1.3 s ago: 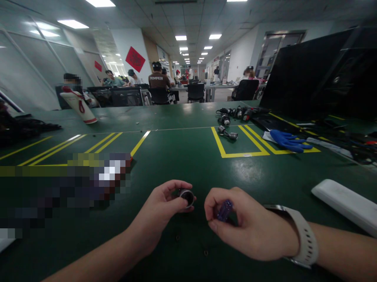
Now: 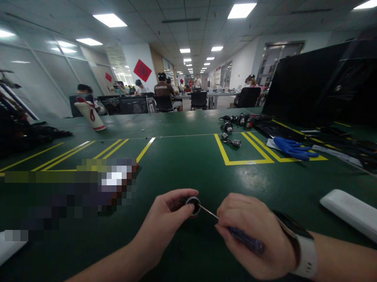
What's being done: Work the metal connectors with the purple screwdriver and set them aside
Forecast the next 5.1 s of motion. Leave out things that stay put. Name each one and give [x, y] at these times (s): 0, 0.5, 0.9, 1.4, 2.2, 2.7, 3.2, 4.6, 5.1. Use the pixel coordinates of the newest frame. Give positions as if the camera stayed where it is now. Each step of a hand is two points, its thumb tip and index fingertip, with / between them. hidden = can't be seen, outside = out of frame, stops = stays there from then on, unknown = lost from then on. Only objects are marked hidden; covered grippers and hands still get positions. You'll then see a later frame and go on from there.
purple screwdriver: [234, 230] [229, 247] [239, 234] [216, 229] [219, 209] [231, 219] [226, 234] [226, 241] [211, 203]
round metal connector: [193, 206] [192, 209] [192, 208] [189, 198] [192, 200] [192, 204] [190, 208] [190, 210] hidden
left hand: [200, 204]/[201, 192] [198, 205]/[201, 196] [196, 204]/[200, 196] [191, 199]/[192, 187] [191, 199]/[194, 189] [194, 203]/[199, 190] [195, 203]/[200, 192] [196, 204]/[202, 194] [199, 203]/[202, 190]
right hand: [225, 232]/[218, 237] [224, 245]/[214, 257] [227, 231]/[223, 241] [207, 238]/[207, 240] [206, 210]/[211, 212] [222, 221]/[216, 225] [219, 232]/[209, 237] [221, 236]/[208, 242] [215, 225]/[207, 226]

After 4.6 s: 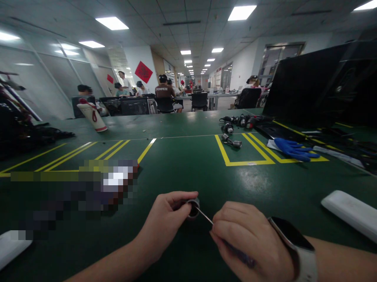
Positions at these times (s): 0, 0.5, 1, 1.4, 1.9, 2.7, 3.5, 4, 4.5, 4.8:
purple screwdriver: [227, 241] [212, 204] [225, 151] [252, 143] [241, 150] [219, 164] [248, 206] [245, 228] [241, 221] [243, 226]
round metal connector: [192, 209] [207, 203] [236, 160] [253, 150] [247, 147] [232, 141] stops
round metal connector: [236, 144] [236, 144] [236, 144] [236, 144] [240, 142] [217, 176] [192, 208] [192, 208] [193, 211] [194, 211]
left hand: [197, 205]/[203, 195] [200, 204]/[203, 191] [202, 196]/[197, 180] [201, 199]/[200, 186] [199, 197]/[199, 187] [196, 202]/[200, 184] [206, 210]/[200, 209] [204, 208]/[198, 213] stops
right hand: [222, 236]/[209, 242] [216, 225]/[208, 226] [232, 164]/[224, 160] [256, 153]/[250, 149] [239, 141]/[240, 136] [223, 181]/[218, 173] [252, 214]/[222, 204] [229, 226]/[227, 235] [223, 217]/[227, 230] [228, 225]/[227, 236]

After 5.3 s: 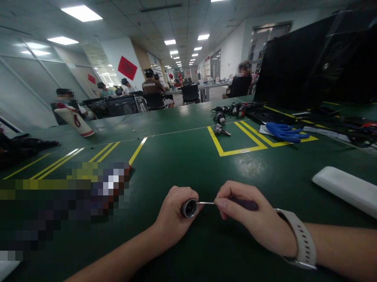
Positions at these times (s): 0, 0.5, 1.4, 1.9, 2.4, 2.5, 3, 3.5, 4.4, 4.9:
purple screwdriver: [234, 204] [232, 202] [231, 214] [235, 208] [232, 204] [234, 207] [231, 203] [234, 207] stops
right hand: [217, 204]/[221, 216] [215, 200]/[219, 210] [218, 213]/[221, 224] [217, 208]/[221, 219] [215, 203]/[219, 213] [216, 206]/[220, 217] [216, 202]/[220, 211] [216, 208]/[221, 219] stops

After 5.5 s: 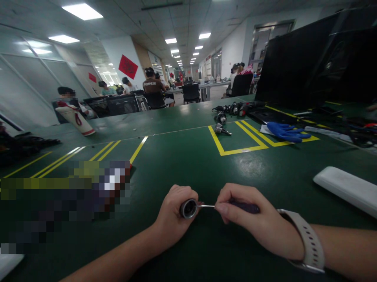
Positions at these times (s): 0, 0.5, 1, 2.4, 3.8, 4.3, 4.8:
purple screwdriver: [234, 207] [234, 213] [234, 210] [233, 212] [234, 206] [231, 229] [219, 229]
right hand: [216, 207]/[222, 220] [218, 211]/[224, 225] [218, 210]/[223, 223] [217, 213]/[220, 223] [218, 207]/[223, 217] [220, 226]/[217, 238] [221, 241]/[212, 247]

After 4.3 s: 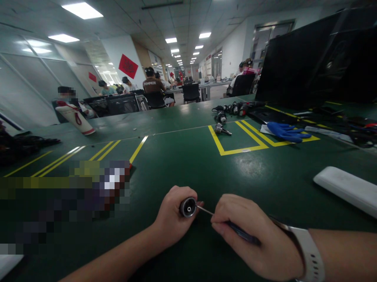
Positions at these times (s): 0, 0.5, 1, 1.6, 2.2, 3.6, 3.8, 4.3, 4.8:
purple screwdriver: [232, 227] [220, 227] [218, 229] [218, 226] [218, 227] [209, 210] [215, 190] [205, 139] [216, 126]
round metal connector: [188, 207] [186, 208] [186, 208] [187, 210] [189, 210] [200, 216] [200, 193] [199, 139] [200, 142]
left hand: [199, 203]/[194, 210] [200, 204]/[192, 210] [200, 205]/[193, 210] [201, 205]/[194, 211] [202, 204]/[195, 210] [204, 218]/[209, 208] [200, 204]/[198, 179] [198, 194]/[201, 181] [202, 196]/[205, 185]
right hand: [221, 225]/[218, 236] [222, 239]/[213, 246] [222, 238]/[211, 247] [223, 238]/[212, 247] [222, 237]/[212, 246] [203, 229]/[200, 217] [208, 201]/[206, 194] [203, 143]/[202, 137] [213, 129]/[214, 125]

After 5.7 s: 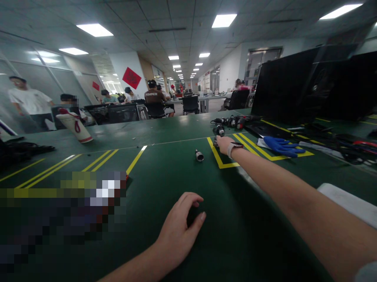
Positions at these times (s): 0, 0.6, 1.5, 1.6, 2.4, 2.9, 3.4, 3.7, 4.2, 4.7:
purple screwdriver: [215, 164] [214, 198] [237, 232] [232, 231] [229, 227] [231, 223] [227, 223] [229, 223] [229, 232] [229, 230]
round metal connector: hidden [193, 209] [187, 217] [187, 218] [187, 221] [186, 221] [185, 221] [185, 220] [184, 222] [184, 224]
left hand: [201, 214]/[205, 203] [205, 218]/[201, 193] [196, 210]/[189, 217] [195, 211]/[189, 218] [195, 214]/[190, 222] [196, 214]/[190, 221] [197, 215]/[190, 223] [196, 214]/[190, 221] [197, 217]/[191, 223] [197, 218]/[191, 224]

